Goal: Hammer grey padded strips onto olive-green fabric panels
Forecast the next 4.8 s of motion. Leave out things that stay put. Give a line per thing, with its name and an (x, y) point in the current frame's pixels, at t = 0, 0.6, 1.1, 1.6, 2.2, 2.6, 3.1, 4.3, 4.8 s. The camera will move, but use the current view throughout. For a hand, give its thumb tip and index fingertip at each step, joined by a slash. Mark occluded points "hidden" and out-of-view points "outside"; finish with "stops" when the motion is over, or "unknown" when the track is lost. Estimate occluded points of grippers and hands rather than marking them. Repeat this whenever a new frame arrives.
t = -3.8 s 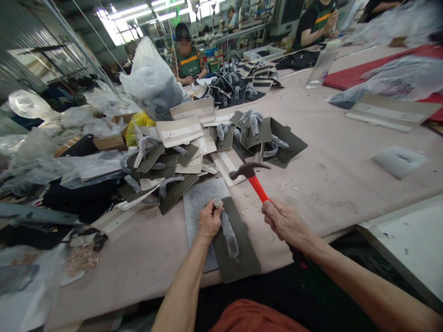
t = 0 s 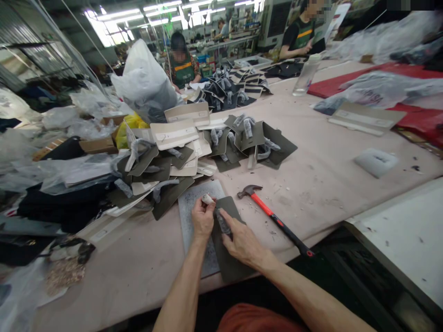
red and black claw hammer: (271, 215) (271, 215) (271, 215) (270, 214) (254, 210) (262, 210) (273, 214) stops
small white cylindrical punch: (207, 200) (213, 202) (215, 201) (220, 204) (219, 206) (220, 207) (219, 203) (200, 198) (220, 203)
olive-green panel with grey strip: (232, 238) (234, 237) (234, 238) (235, 241) (235, 241) (235, 241) (235, 241) (239, 241) (241, 241)
left hand: (214, 202)/(211, 199) (218, 203)/(217, 201) (220, 204)/(219, 201) (223, 208)/(224, 204) (222, 210)/(224, 206) (222, 209)/(224, 204) (224, 209)/(222, 198) (205, 199)/(202, 196) (226, 204)/(223, 199)
right hand: (225, 234)/(222, 210) (223, 234)/(224, 227) (223, 233)/(224, 226) (269, 219)/(270, 217) (253, 205)/(261, 211) (257, 210)/(265, 217) (247, 226)/(235, 216) (227, 228)/(231, 223) (230, 229)/(232, 224)

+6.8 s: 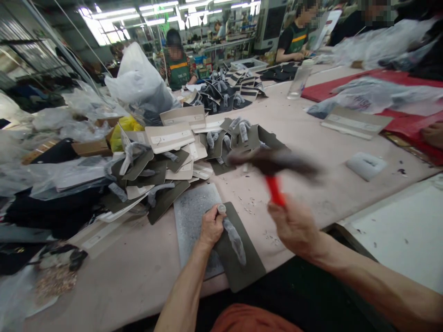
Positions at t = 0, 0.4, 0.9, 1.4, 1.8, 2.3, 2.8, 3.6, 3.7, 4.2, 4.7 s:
red and black claw hammer: (279, 201) (268, 213) (266, 219) (266, 219) (266, 219) (266, 219) (266, 219) (266, 219) (266, 219) (268, 215) (262, 203)
small white cylindrical punch: (221, 210) (221, 210) (216, 207) (209, 206) (195, 221) (194, 221) (194, 221) (200, 208) (205, 207) (206, 207) (212, 210)
olive-green panel with grey strip: (239, 247) (239, 247) (238, 246) (235, 249) (226, 198) hidden hidden hidden hidden hidden hidden
olive-green panel with grey strip: (167, 200) (167, 200) (167, 200) (167, 200) (167, 200) (163, 200) (180, 197) (226, 243) (226, 244) stops
left hand: (224, 215)/(227, 210) (227, 215)/(226, 206) (223, 210)/(221, 206) (211, 203)/(211, 204) (200, 220)/(202, 220) (198, 221)/(203, 219) (199, 220)/(199, 217) (206, 210)/(203, 205) (209, 207)/(207, 203) (212, 208)/(208, 204) (216, 212)/(216, 207)
right hand: (261, 211)/(266, 220) (265, 212)/(268, 222) (236, 235)/(229, 232) (229, 239)/(223, 242) (224, 183)/(224, 185) (136, 221)/(129, 205) (161, 187)/(163, 181) (212, 234)/(218, 219) (212, 237)/(218, 220) (264, 220)/(267, 214) (256, 206)/(258, 217)

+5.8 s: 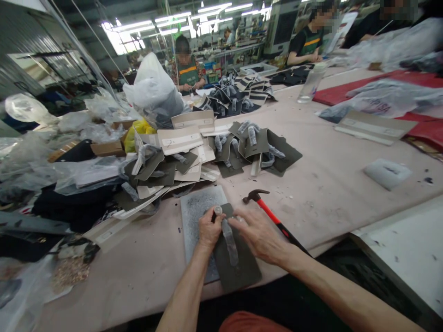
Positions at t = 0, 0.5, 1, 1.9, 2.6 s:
small white cylindrical punch: (217, 211) (184, 198) (214, 208) (219, 210) (223, 212)
left hand: (222, 216)/(221, 211) (195, 198)/(192, 198) (222, 211)/(219, 207) (224, 214)/(223, 210) (225, 217)/(228, 214)
right hand: (245, 234)/(234, 224) (241, 233)/(240, 229) (229, 232)/(226, 223) (273, 222)/(276, 223) unknown

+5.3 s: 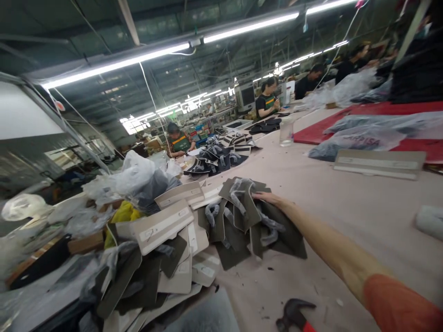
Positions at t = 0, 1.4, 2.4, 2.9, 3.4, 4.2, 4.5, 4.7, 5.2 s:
red and black claw hammer: (305, 325) (305, 325) (305, 325) (305, 325) (305, 325) outside outside outside outside
olive-green panel with grey strip: (180, 195) (175, 199) outside outside outside outside stops
olive-green panel with grey strip: (244, 205) (260, 292) stops
right hand: (251, 196)/(254, 198) (191, 197)/(193, 195) outside outside outside outside outside outside outside

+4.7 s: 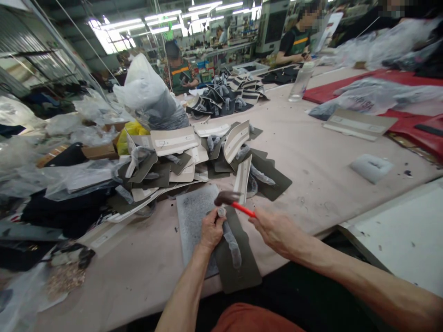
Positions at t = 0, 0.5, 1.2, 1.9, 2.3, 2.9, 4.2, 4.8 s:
red and black claw hammer: (258, 218) (265, 223) (286, 233) (286, 233) (286, 233) (286, 233) (265, 197) (274, 225)
small white cylindrical punch: (221, 213) (222, 214) (212, 208) (195, 207) (210, 206) (213, 213) (220, 218) (220, 220)
left hand: (224, 217)/(226, 212) (224, 218)/(227, 212) (219, 211)/(214, 208) (205, 208)/(199, 205) (218, 209)/(214, 203) (219, 215)/(218, 211) (222, 222)/(226, 217) (223, 223)/(225, 217)
right hand: (254, 216)/(259, 220) (257, 224)/(264, 229) (233, 251)/(227, 248) (226, 230)/(231, 219) (223, 231)/(224, 221) (224, 244)/(230, 226) (260, 209)/(263, 216) (270, 224)/(273, 230)

